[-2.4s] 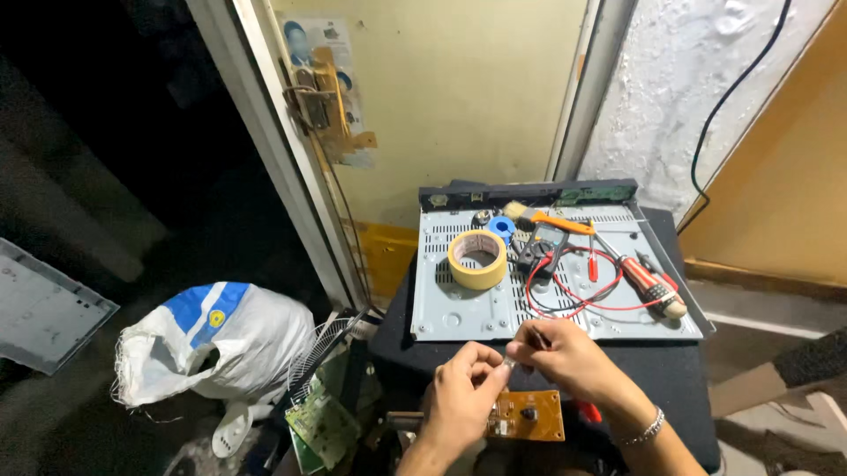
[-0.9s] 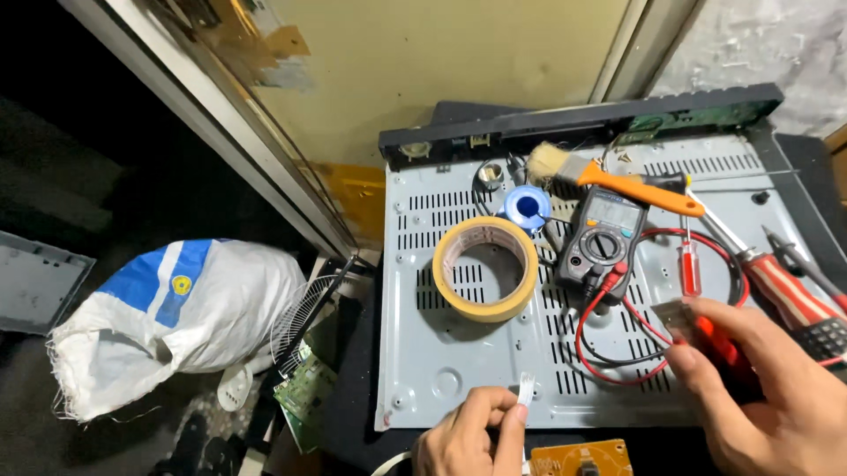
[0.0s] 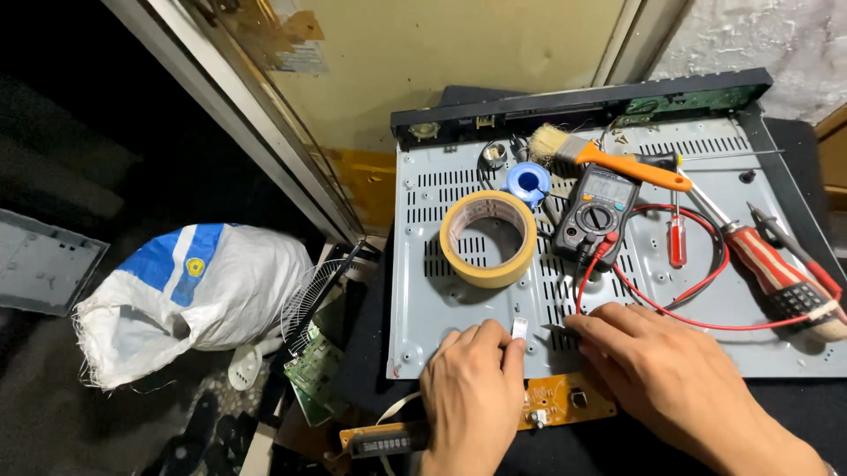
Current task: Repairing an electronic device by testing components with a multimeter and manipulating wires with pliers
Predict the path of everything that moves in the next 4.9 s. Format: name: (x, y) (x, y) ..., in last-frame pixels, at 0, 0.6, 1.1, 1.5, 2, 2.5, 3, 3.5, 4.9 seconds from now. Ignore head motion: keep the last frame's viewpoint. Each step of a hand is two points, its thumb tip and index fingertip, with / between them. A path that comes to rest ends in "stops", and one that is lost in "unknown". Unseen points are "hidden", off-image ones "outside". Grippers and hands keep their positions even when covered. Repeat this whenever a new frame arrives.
red utility knife: (615, 346) (620, 345) (621, 346) (623, 347) (658, 349) (647, 315) (635, 323) (637, 328) (641, 317)
white ribbon cable: (519, 333) (520, 343) (518, 348) (519, 350) (522, 344) (516, 330) hidden hidden hidden
left hand: (520, 344)/(502, 358) (520, 344)/(511, 337) (519, 344)/(515, 340) (519, 344)/(516, 342) (523, 342)/(515, 344) (519, 341)/(517, 333) (529, 346)/(514, 335) (528, 354)/(515, 337) (533, 357)/(521, 350)
right hand: (591, 351)/(574, 324) (570, 347)/(551, 324) (563, 342)/(542, 319) (567, 344)/(544, 321) (567, 335)/(581, 338) (576, 334)/(553, 307) (536, 320)/(541, 316) (538, 311)/(558, 319) (543, 312)/(552, 313)

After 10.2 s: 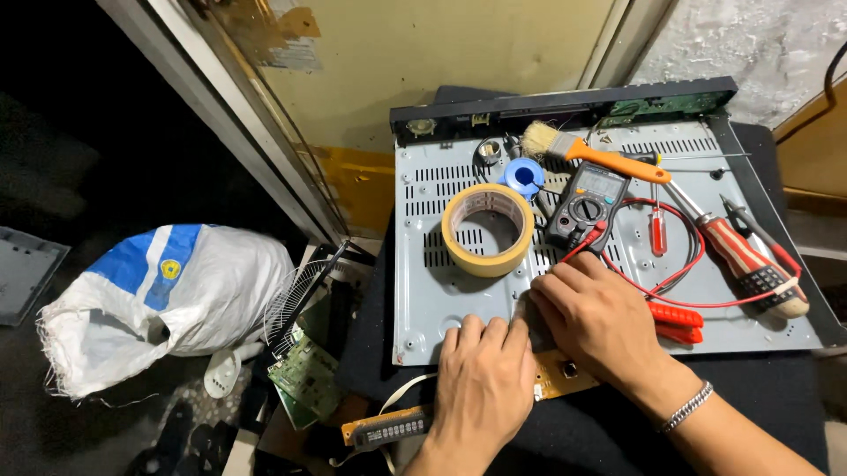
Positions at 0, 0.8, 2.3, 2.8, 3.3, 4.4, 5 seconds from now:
red utility knife: (627, 311) (620, 302) (614, 307) (618, 308) (627, 311) (666, 300) (611, 319)
left hand: (525, 340)/(519, 328) (533, 351)/(517, 327) (529, 349)/(517, 355) (529, 348)/(518, 346) (535, 355)/(520, 326) (537, 358)/(527, 312) (534, 358)/(520, 311)
right hand: (535, 286)/(553, 301) (530, 301)/(542, 303) (524, 297)/(539, 305) (529, 295)/(543, 305) (531, 290)/(551, 300) (629, 289)/(617, 275) (566, 324)/(555, 308)

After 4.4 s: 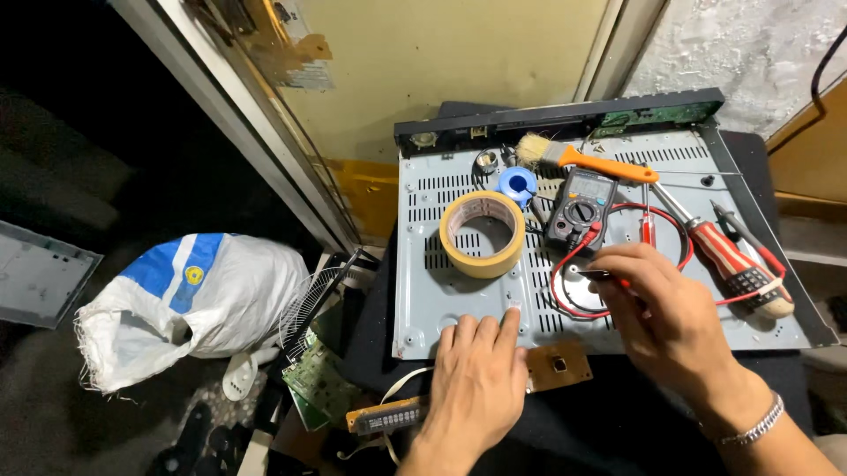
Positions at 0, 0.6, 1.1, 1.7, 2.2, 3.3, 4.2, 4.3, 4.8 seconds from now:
red utility knife: (638, 294) (598, 317) (594, 321) (592, 321) (594, 324) (603, 327) (608, 326) (609, 327) (614, 333)
right hand: (605, 284)/(593, 272) (556, 322)/(544, 306) (549, 323)/(536, 306) (554, 322)/(533, 301) (552, 334)/(532, 304) (540, 339)/(540, 314) (559, 330)/(548, 318) stops

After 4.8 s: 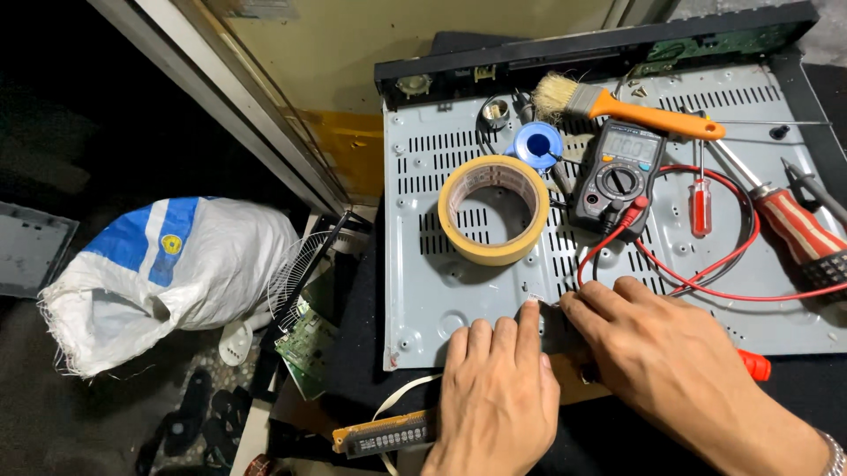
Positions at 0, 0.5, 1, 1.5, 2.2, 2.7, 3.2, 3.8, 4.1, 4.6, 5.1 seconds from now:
right hand: (593, 335)/(577, 316) (593, 338)/(585, 327) (602, 338)/(579, 296) (598, 340)/(579, 308) (599, 335)/(576, 307) (591, 338)/(575, 311) (591, 325)/(574, 297) (592, 327)/(572, 297) (590, 326)/(570, 294) (596, 324)/(570, 296) (586, 319)/(565, 291)

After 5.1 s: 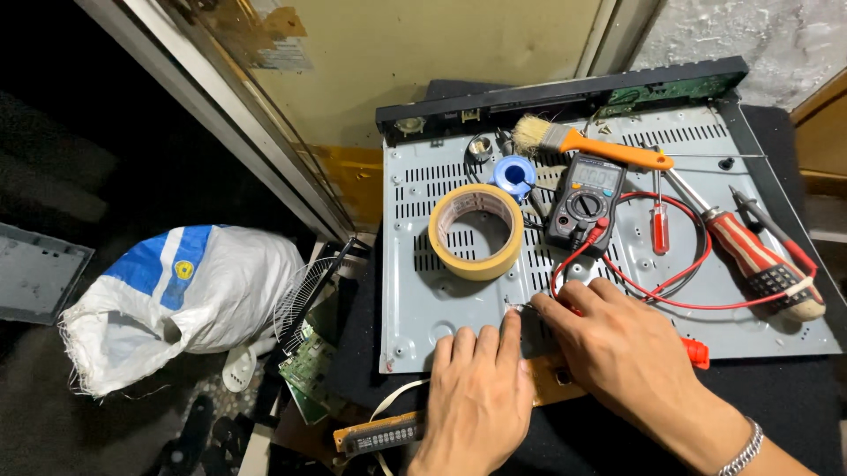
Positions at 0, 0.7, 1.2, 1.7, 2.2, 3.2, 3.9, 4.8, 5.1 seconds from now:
red utility knife: (614, 329) (607, 326) (618, 326) (628, 267) (645, 286) (603, 311) (606, 321) (606, 330) (606, 332)
white ribbon cable: (513, 315) (510, 317) (509, 331) (506, 327) (505, 332) (509, 314) stops
left hand: (528, 364)/(513, 310) (526, 362)/(508, 312) (523, 353)/(506, 312) (507, 338)/(508, 350) (505, 338)/(511, 354) (531, 357)/(507, 319) stops
right hand: (561, 327)/(541, 301) (549, 333)/(537, 304) (569, 327)/(548, 304) (585, 268)/(592, 239) (588, 261)/(587, 242) (567, 332)/(540, 299) (579, 342)/(540, 301) (566, 356)/(536, 303) (570, 364)/(536, 306)

